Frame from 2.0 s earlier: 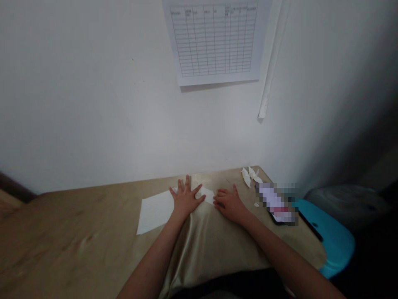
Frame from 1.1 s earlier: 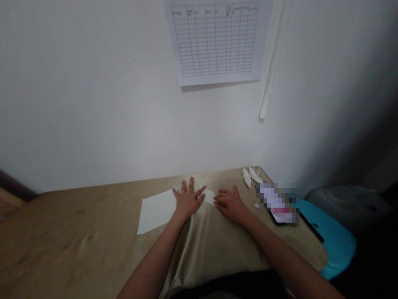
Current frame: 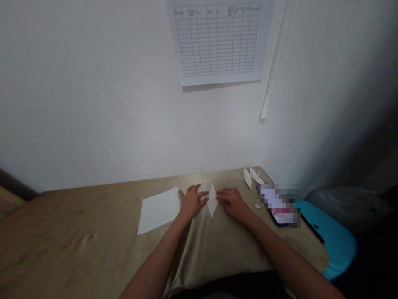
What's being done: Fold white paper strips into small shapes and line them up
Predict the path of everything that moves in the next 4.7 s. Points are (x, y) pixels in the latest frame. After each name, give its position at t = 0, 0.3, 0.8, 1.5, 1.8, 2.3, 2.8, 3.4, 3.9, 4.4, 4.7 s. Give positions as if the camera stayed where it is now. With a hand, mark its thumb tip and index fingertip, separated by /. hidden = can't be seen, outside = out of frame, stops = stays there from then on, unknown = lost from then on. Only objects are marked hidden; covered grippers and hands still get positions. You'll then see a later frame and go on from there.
left hand: (207, 199)/(208, 193) (211, 201)/(213, 195) (212, 206)/(214, 200) (212, 200)/(214, 198) (212, 200)/(213, 200) (211, 200)/(211, 200) (212, 199)/(213, 198) (213, 199)/(213, 199) (210, 199)/(213, 199) (210, 201)/(213, 199) (213, 199)/(213, 200)

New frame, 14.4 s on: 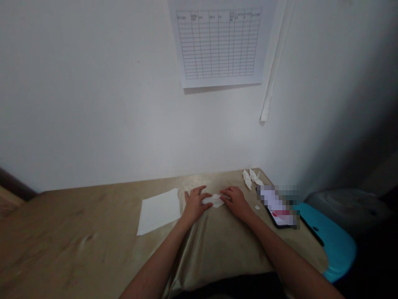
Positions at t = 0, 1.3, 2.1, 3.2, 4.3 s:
left hand: (210, 204)/(212, 197) (211, 203)/(215, 201) (214, 207)/(215, 205) stops
right hand: (221, 197)/(220, 194) (223, 200)/(220, 201) (222, 206)/(220, 206) (221, 201)/(222, 201) (221, 202)/(222, 202)

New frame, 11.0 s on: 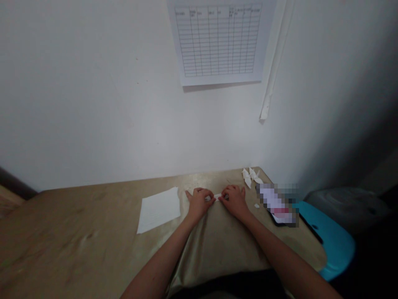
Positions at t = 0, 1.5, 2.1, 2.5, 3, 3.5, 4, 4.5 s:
left hand: (214, 199)/(214, 199) (212, 202)/(215, 197) (214, 199)/(214, 197) (210, 202)/(214, 197) (207, 203)/(213, 197) (215, 200)/(214, 197) (212, 202)/(214, 196) (208, 203)/(213, 196)

